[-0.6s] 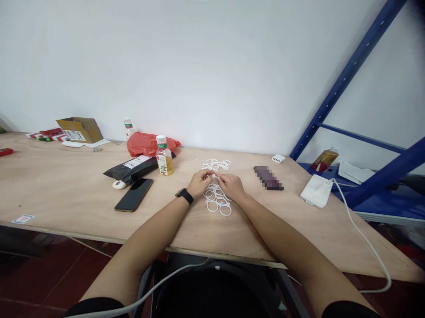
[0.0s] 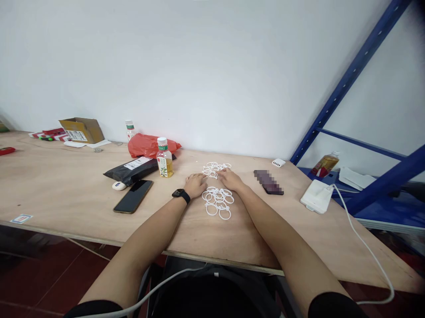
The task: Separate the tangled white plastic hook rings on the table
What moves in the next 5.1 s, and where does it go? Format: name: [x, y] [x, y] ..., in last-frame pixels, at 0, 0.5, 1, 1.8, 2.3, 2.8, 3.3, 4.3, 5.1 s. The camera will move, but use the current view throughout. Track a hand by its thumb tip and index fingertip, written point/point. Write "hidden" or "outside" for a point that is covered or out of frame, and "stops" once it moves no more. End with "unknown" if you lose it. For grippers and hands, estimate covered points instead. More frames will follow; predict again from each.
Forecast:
white plastic hook ring: hidden hidden [213, 186] [212, 181] [210, 181] [221, 177] [213, 178] [216, 179] [225, 169]
left hand: [206, 183]/[207, 176] [211, 182]/[214, 175] [208, 186]/[212, 187] [209, 178]/[211, 176] [204, 178]/[208, 180] [210, 184]/[213, 187] [210, 176]/[211, 181] [215, 180]/[216, 181] [211, 182]/[212, 181]
right hand: [222, 178]/[215, 173] [218, 179]/[214, 179] [217, 186]/[214, 185] [213, 178]/[214, 179] [213, 180]/[212, 181] [224, 180]/[221, 179] [216, 178]/[213, 175] [220, 174]/[213, 173] [226, 172]/[225, 171]

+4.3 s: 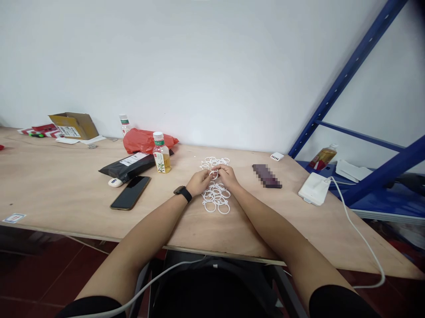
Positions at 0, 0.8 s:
white plastic hook ring: [214, 174] [223, 163]
right hand: [218, 169]/[211, 168] [224, 166]/[223, 165]

